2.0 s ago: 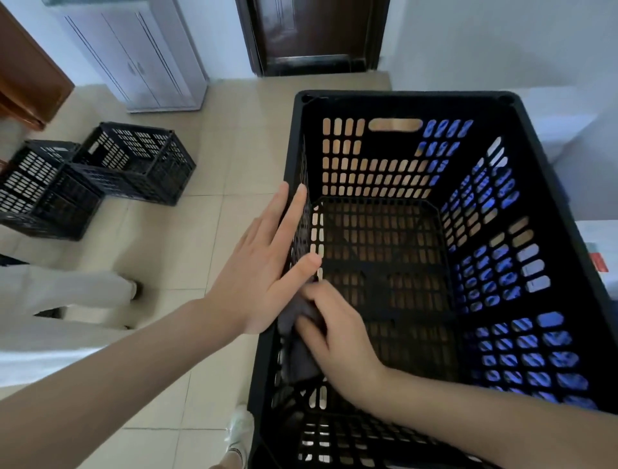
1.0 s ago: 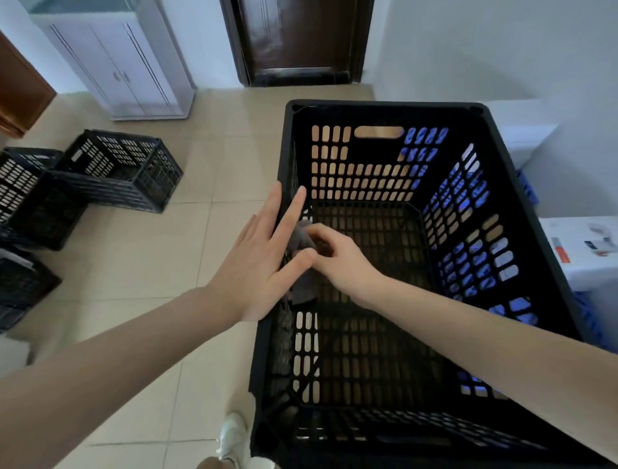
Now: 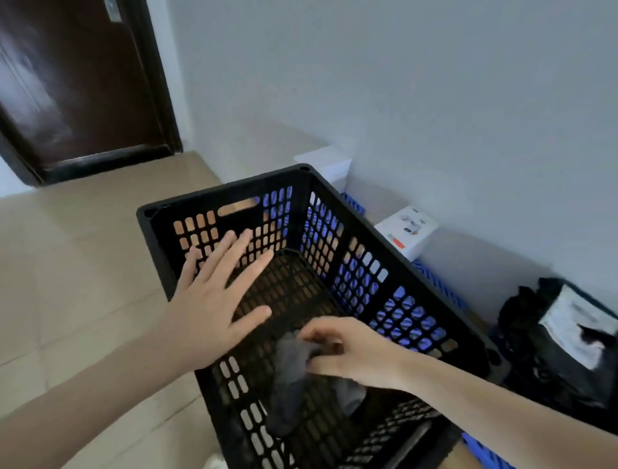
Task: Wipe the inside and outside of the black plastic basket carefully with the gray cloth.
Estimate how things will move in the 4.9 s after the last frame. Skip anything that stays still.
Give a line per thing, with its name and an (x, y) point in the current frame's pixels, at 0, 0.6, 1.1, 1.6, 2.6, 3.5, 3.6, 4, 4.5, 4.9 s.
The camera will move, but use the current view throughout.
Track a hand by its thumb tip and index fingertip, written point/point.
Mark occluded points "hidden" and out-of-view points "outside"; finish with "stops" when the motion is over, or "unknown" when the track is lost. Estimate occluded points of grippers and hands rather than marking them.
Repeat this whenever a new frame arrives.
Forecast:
gray cloth: (295, 372) (296, 197) (301, 208) (342, 247) (420, 337) (391, 316) (401, 328) (295, 305) (265, 292) (283, 265)
left hand: (268, 304)/(268, 250) (269, 208)/(275, 172) (269, 215)/(275, 173) (267, 216)/(274, 178) (270, 214)/(279, 184) (274, 213)/(278, 185) (274, 212)/(276, 185) (271, 215)/(274, 190) stops
right hand: (306, 365)/(296, 350) (315, 186)/(317, 180) (303, 201)/(304, 190) (356, 239)/(349, 231) (437, 320)/(432, 318) (404, 314)/(403, 311) (416, 339)/(408, 327) (313, 300)/(305, 300) (250, 310)/(262, 282) (284, 281)/(289, 263)

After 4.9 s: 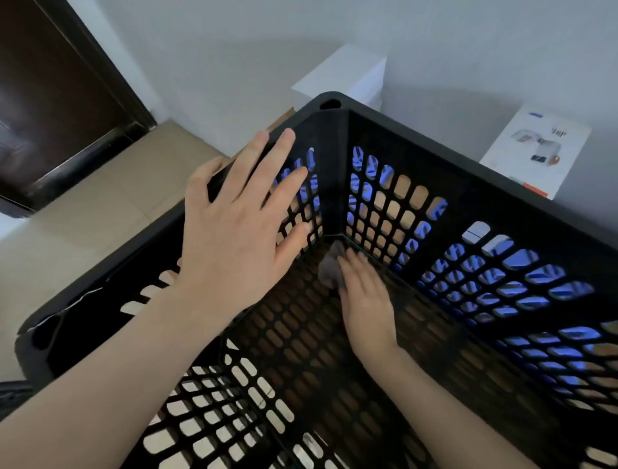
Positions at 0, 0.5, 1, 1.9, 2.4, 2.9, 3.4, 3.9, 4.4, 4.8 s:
gray cloth: (333, 266) (318, 272) (318, 268) (249, 353) (269, 356) (294, 366) (314, 286) (337, 359) (325, 272) (378, 327)
left hand: (299, 216)/(289, 166) (294, 212)/(293, 164) (309, 234)/(318, 187) (307, 239)/(320, 199) (309, 243)/(319, 195) (311, 241)/(320, 192) (314, 242)/(322, 188) stops
right hand: (342, 290)/(342, 261) (298, 301)/(298, 277) (326, 282)/(326, 257) (233, 371)/(230, 360) (267, 350)/(254, 343) (299, 401)/(283, 388) (314, 277)/(306, 265) (348, 404)/(326, 383) (337, 271)/(321, 252) (397, 369)/(377, 340)

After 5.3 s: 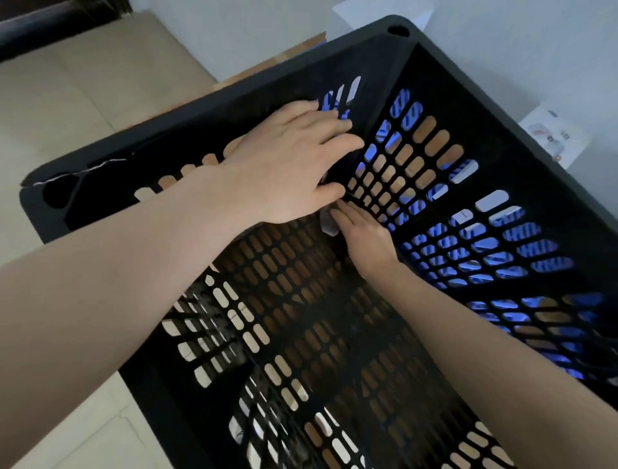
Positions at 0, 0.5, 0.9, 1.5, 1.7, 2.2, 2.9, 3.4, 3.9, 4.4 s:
gray cloth: (330, 222) (367, 264) (293, 343) (317, 303) (284, 326) (250, 272) (330, 317) (391, 275) (384, 267) (291, 357)
left hand: (345, 181)/(361, 128) (353, 178)/(366, 127) (350, 178)/(365, 127) (353, 177)/(367, 126) (355, 173)/(368, 124) (355, 170)/(364, 125) (361, 183)/(367, 139) (409, 205)/(465, 154) (419, 187)/(489, 128) (415, 186)/(486, 134)
right hand: (346, 228)/(336, 207) (375, 286)/(369, 264) (289, 380)/(274, 368) (300, 335)/(287, 313) (272, 358)/(256, 343) (233, 297)/(217, 280) (336, 330)/(317, 311) (402, 281)/(403, 254) (375, 273)/(379, 251) (280, 364)/(270, 352)

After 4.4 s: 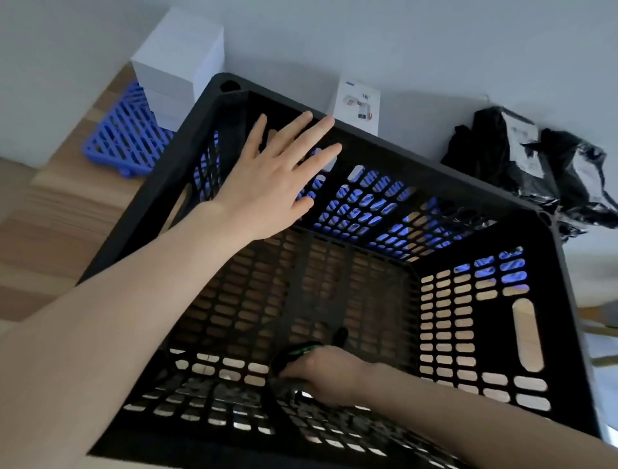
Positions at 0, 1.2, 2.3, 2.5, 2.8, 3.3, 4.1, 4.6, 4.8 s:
gray cloth: (295, 366) (338, 261) (315, 268) (311, 306) (330, 381) (330, 275) (371, 347) (389, 317) (406, 303)
left hand: (308, 193)/(333, 140) (314, 195)/(332, 145) (315, 198)/(333, 146) (317, 194)/(336, 142) (319, 196)/(338, 144) (318, 196)/(336, 146) (335, 202)/(365, 159) (403, 212)/(452, 199) (406, 213)/(450, 205)
right hand: (292, 377)/(277, 375) (350, 258)/(337, 242) (322, 266)/(312, 246) (319, 316)/(302, 298) (334, 376)/(309, 363) (331, 286)/(323, 265) (377, 336)/(356, 327) (402, 312)/(387, 296) (414, 305)/(413, 280)

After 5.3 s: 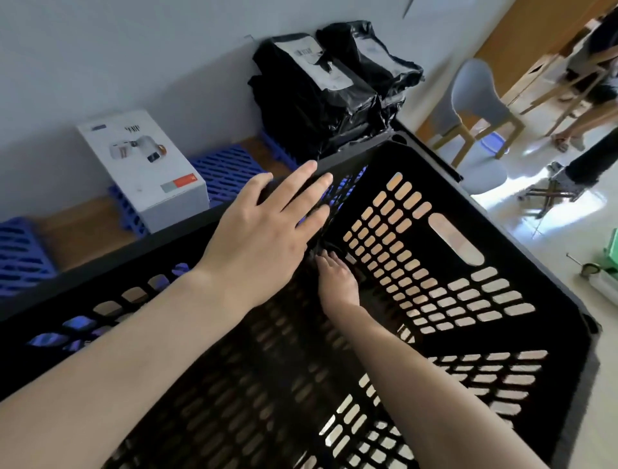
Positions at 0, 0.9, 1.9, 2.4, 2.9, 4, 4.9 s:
gray cloth: (321, 254) (345, 267) (363, 295) (321, 333) (382, 316) (393, 334) (360, 295)
left hand: (306, 234)/(325, 196) (305, 231)/(330, 185) (298, 232)/(326, 187) (298, 233)/(328, 182) (303, 226)/(324, 192) stops
right hand: (324, 268)/(319, 246) (338, 281)/(334, 257) (367, 304)/(366, 282) (318, 349)/(316, 332) (387, 332)/(391, 310) (401, 351)/(401, 347) (361, 311)/(364, 283)

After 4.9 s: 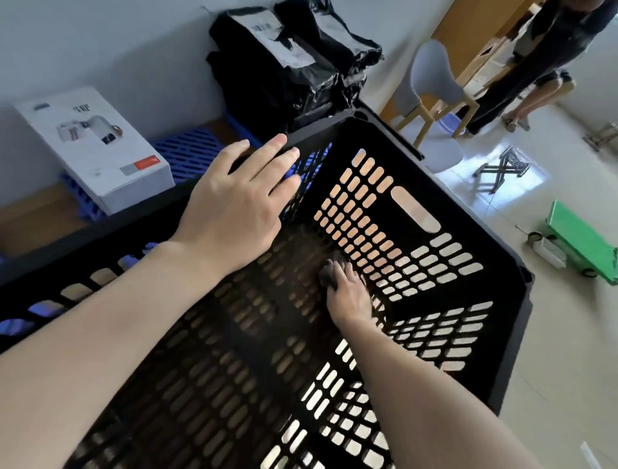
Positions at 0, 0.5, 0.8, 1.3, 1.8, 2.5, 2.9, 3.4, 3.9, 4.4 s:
gray cloth: (334, 272) (254, 330) (326, 237) (251, 298) (194, 402) (334, 319) outside hidden hidden hidden
left hand: (273, 200)/(290, 171) (274, 196)/(290, 170) (272, 199)/(289, 174) (277, 200)/(292, 173) (273, 213)/(285, 185) (267, 296)/(262, 253) unknown
right hand: (335, 286)/(337, 260) (244, 343)/(238, 323) (332, 248)/(327, 235) (224, 327)/(218, 314) (197, 381)/(191, 370) (377, 252)/(354, 217) (566, 344)/(473, 279) unknown

